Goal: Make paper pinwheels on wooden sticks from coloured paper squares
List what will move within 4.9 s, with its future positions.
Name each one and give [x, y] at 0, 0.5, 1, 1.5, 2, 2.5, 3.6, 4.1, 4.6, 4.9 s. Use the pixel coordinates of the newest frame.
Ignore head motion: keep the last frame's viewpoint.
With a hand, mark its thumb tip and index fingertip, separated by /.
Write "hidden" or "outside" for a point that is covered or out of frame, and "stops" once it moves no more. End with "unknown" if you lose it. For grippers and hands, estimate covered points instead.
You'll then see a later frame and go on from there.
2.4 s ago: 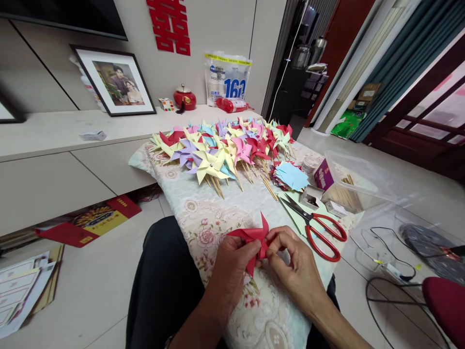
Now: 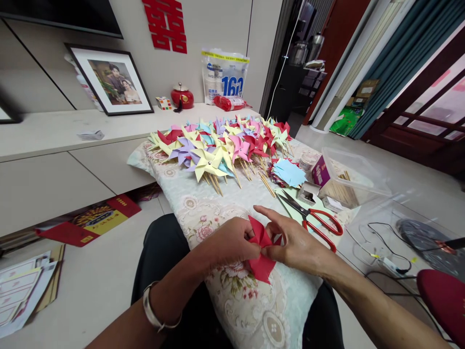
red paper pinwheel: [262, 249] [262, 250] [265, 241] [265, 240] [262, 238] [259, 237] [260, 236] [261, 236] [259, 218] [258, 209]
left hand: [251, 252]/[246, 248] [257, 251]/[251, 247] [267, 241]/[263, 236] [274, 242]/[275, 238] unknown
right hand: [267, 251]/[253, 208] [269, 252]/[253, 210] [269, 244]/[267, 203] [268, 245]/[266, 205] [279, 243]/[276, 221] [274, 257]/[266, 261] [272, 244]/[270, 255] [273, 246]/[272, 255] [310, 208]/[306, 213] [314, 192]/[313, 201]

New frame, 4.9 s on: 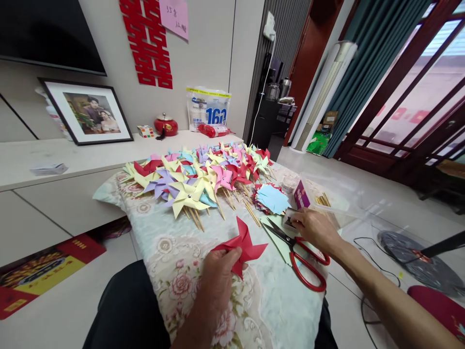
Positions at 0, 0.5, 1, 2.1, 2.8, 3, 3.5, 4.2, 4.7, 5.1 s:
right hand: [298, 220]/[298, 230] [290, 218]/[288, 221] [292, 217]/[288, 221] [272, 254]/[269, 261] [268, 258]/[263, 262] [268, 259]/[263, 265] [277, 252]/[277, 261] [250, 254]/[247, 266] stops

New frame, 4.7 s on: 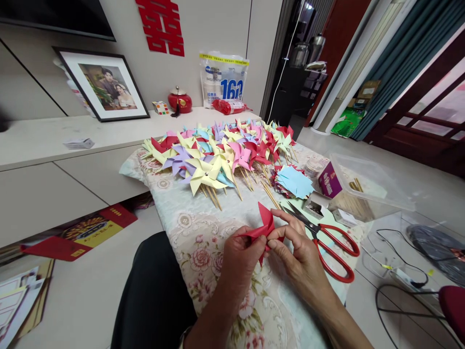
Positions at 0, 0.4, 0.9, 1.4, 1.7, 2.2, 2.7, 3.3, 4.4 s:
left hand: [268, 238]/[266, 240] [270, 239]/[267, 240] [268, 238]/[267, 238] [268, 238]/[267, 238] [267, 238]/[267, 237] [270, 238]/[263, 241] [272, 239]/[262, 243] [270, 240]/[263, 244] [267, 234]/[260, 230]
right hand: [271, 237]/[270, 247] [274, 235]/[271, 250] [273, 236]/[271, 249] [272, 236]/[270, 249] [270, 236]/[271, 218] [269, 235]/[276, 209] [269, 234]/[274, 212] [270, 232]/[273, 213] unknown

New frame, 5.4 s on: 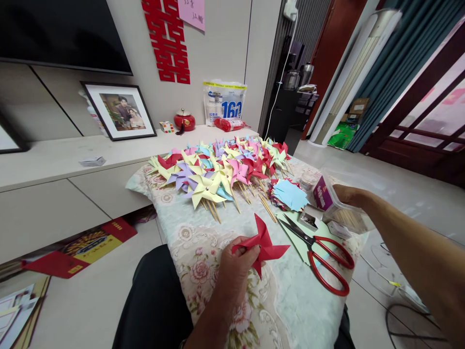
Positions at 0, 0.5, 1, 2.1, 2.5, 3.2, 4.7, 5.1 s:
red paper pinwheel: [260, 245] [261, 246] [260, 246] [268, 247] [270, 249] [265, 282] [279, 272] [278, 270]
wooden stick: hidden hidden [350, 179] hidden hidden [257, 250] [267, 256] [269, 258]
left hand: [263, 246]/[256, 244] [262, 246]/[255, 245] [261, 247]/[255, 246] [267, 254]/[262, 247] [268, 259]/[266, 246] [238, 238]/[247, 240] [271, 257]/[270, 260] [274, 257]/[270, 260]
right hand: [315, 194]/[314, 195] [314, 204]/[314, 204] [352, 181]/[357, 186] [268, 257]/[268, 252] [267, 253]/[266, 256] [263, 296]/[259, 292] [274, 257]/[275, 261] [273, 256]/[274, 259]

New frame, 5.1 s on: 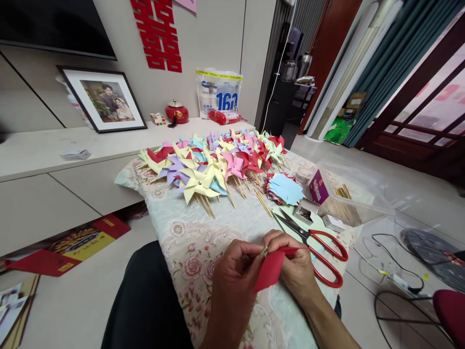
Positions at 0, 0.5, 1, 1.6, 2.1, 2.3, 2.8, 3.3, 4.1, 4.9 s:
red paper pinwheel: [272, 266] [272, 266] [272, 268] [273, 267] [271, 267] [270, 266] [270, 265] [270, 264] [271, 256] [268, 251]
left hand: [268, 252]/[264, 255] [270, 254]/[266, 256] [264, 255]/[266, 257] [265, 253]/[266, 256] [265, 253]/[264, 258] [266, 254]/[264, 260] [263, 255]/[263, 259] [261, 255]/[263, 258] [258, 254]/[264, 257] [255, 263]/[267, 262]
right hand: [267, 251]/[269, 254] [268, 252]/[269, 255] [268, 253]/[268, 256] [268, 254]/[269, 257] [268, 253]/[267, 256] [268, 253]/[268, 257] [269, 252]/[267, 255] [269, 252]/[266, 254] [266, 248]/[264, 240] [269, 246]/[267, 247]

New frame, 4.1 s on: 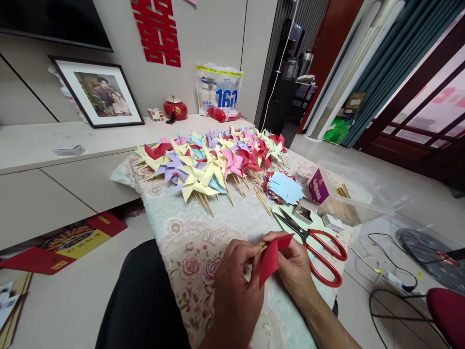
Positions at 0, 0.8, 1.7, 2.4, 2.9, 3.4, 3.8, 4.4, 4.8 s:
red paper pinwheel: [271, 256] [268, 251] [261, 206] [257, 208] [258, 209] [263, 210] [260, 208] [261, 209] [247, 196]
wooden stick: [262, 247] hidden [258, 235] [254, 234] hidden hidden hidden hidden [253, 230]
small metal pin: hidden hidden [262, 206] hidden hidden hidden hidden hidden [248, 196]
left hand: [258, 254]/[265, 257] [255, 263]/[267, 262] [267, 207]/[260, 211] [263, 208]/[258, 210] [265, 209]/[262, 212] [269, 214]/[264, 213] [265, 204]/[260, 212] [266, 208]/[260, 221] [242, 201]/[242, 201]
right hand: [267, 247]/[265, 239] [270, 246]/[267, 246] [278, 202]/[273, 192] [270, 209]/[265, 197] [267, 214]/[261, 202] [273, 223]/[266, 205] [278, 217]/[276, 200] [271, 213]/[268, 212] [265, 213]/[263, 221]

